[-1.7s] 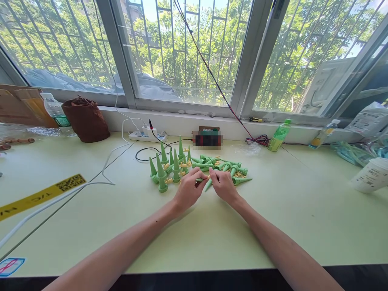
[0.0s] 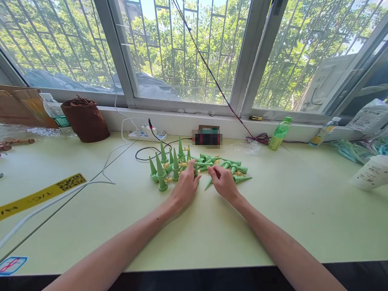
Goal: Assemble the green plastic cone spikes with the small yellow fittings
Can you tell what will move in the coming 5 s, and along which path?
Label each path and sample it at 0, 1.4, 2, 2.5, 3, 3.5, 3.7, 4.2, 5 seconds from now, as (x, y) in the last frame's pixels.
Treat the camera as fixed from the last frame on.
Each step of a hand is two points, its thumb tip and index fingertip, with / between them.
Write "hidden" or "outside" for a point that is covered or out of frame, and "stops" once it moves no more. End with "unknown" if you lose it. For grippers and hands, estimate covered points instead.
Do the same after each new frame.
left hand: (199, 175)/(199, 161) (197, 169)/(201, 166) (206, 189)/(209, 192) (206, 186)/(207, 191) (200, 192)/(201, 194) (191, 191)/(194, 186) (191, 188)/(192, 186) (198, 189)/(198, 189) (196, 181)/(198, 181)
right hand: (209, 167)/(212, 178) (209, 168)/(213, 178) (210, 168)/(214, 177) (208, 169)/(211, 178) (195, 173)/(196, 165) (197, 168)/(198, 170) (201, 167)/(201, 170) (201, 169)/(200, 171) (205, 165)/(204, 167)

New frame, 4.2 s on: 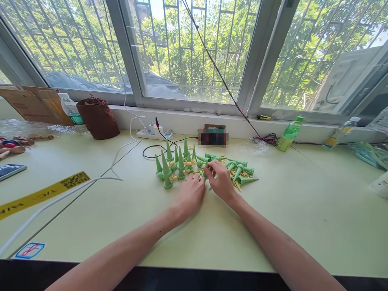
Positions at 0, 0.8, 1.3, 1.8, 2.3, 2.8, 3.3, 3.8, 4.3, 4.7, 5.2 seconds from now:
green plastic cone spike: (206, 172) (207, 170) (209, 169) (201, 170) (193, 173) (189, 171) stops
left hand: (202, 188)/(202, 187) (201, 180)/(202, 180) (199, 178)/(199, 180) (213, 195)/(214, 197) (209, 200)/(212, 202) (208, 199)/(212, 203) (206, 191)/(208, 195) (204, 186)/(207, 191) (203, 185)/(209, 190) (207, 185)/(209, 190) (208, 185)/(210, 189)
right hand: (206, 168)/(205, 170) (210, 165)/(208, 166) (211, 164)/(209, 165) (204, 165)/(205, 169) (196, 170)/(196, 175) (194, 171)/(194, 171) (209, 167)/(204, 167) (213, 167)/(205, 166) (211, 169)/(207, 169) (214, 170)/(206, 168) (214, 164)/(205, 161)

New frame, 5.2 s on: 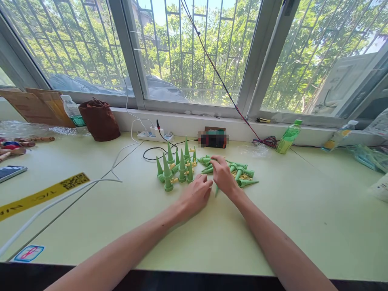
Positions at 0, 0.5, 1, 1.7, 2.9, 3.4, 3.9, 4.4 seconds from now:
green plastic cone spike: (208, 170) (208, 170) (212, 176) (200, 163) (202, 175) stops
left hand: (209, 188)/(211, 191) (207, 179)/(207, 183) (215, 180)/(214, 177) (207, 168)/(199, 174) (208, 178)/(203, 180) (207, 181)/(204, 184) (205, 182)/(204, 185) (209, 181)/(205, 184)
right hand: (215, 166)/(206, 163) (225, 160)/(223, 167) (221, 162)/(225, 175) (208, 174)/(207, 174) (210, 175)/(211, 178) (212, 177)/(211, 180) (230, 164)/(227, 164) (223, 181)/(221, 180)

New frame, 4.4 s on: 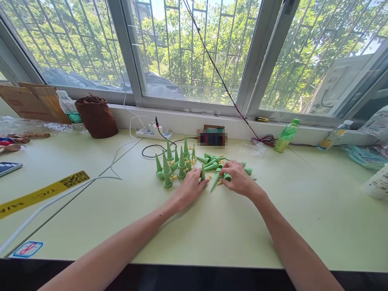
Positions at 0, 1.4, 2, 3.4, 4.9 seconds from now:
green plastic cone spike: (203, 174) (204, 174) (204, 174) (203, 172) (210, 166)
small yellow fitting: hidden (220, 181) (213, 172) (208, 179) (214, 167)
left hand: (208, 179)/(204, 181) (207, 173)/(203, 180) (206, 169)/(202, 178) (207, 169)/(201, 176) (207, 171)/(209, 167)
right hand: (222, 179)/(220, 178) (221, 182)/(221, 183) (214, 174)/(212, 178) (207, 184)/(214, 187) (217, 167)/(216, 174)

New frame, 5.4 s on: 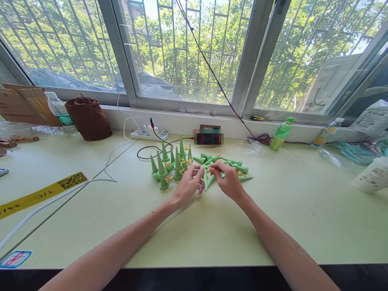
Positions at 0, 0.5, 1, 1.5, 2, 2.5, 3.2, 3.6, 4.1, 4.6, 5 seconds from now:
left hand: (207, 168)/(204, 171) (205, 168)/(204, 170) (205, 169)/(203, 169) (206, 170)/(205, 168) (206, 169)/(204, 168) (208, 172)/(206, 170) (207, 173)/(206, 170) (208, 175)/(208, 171) (208, 173)/(205, 162) (198, 164)/(206, 191) (206, 169)/(212, 186)
right hand: (212, 168)/(209, 171) (210, 171)/(208, 172) (209, 171)/(212, 180) (209, 170)/(216, 182) (209, 169)/(216, 181) (210, 167)/(218, 182) (211, 166)/(217, 180) (211, 167)/(220, 180) (214, 163)/(220, 179) (212, 166)/(214, 179) (212, 165)/(217, 177)

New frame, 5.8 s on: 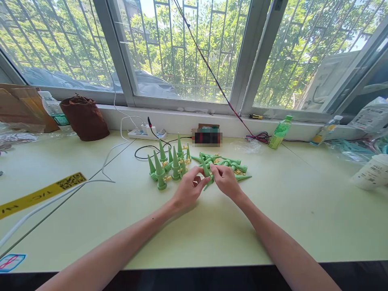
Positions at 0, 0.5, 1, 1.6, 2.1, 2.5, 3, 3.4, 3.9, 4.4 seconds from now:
green plastic cone spike: (206, 171) (207, 175) (210, 179) (209, 179) (208, 172) (209, 168) (206, 174) (207, 170) (208, 167) (210, 178)
left hand: (211, 178)/(208, 176) (209, 178)/(210, 175) (207, 171)/(207, 187) (210, 176)/(207, 180) (208, 177)/(208, 178) (204, 171)/(206, 170) (207, 170)/(206, 184) (211, 178)/(210, 177) (203, 167)/(205, 183) (208, 171)/(206, 183)

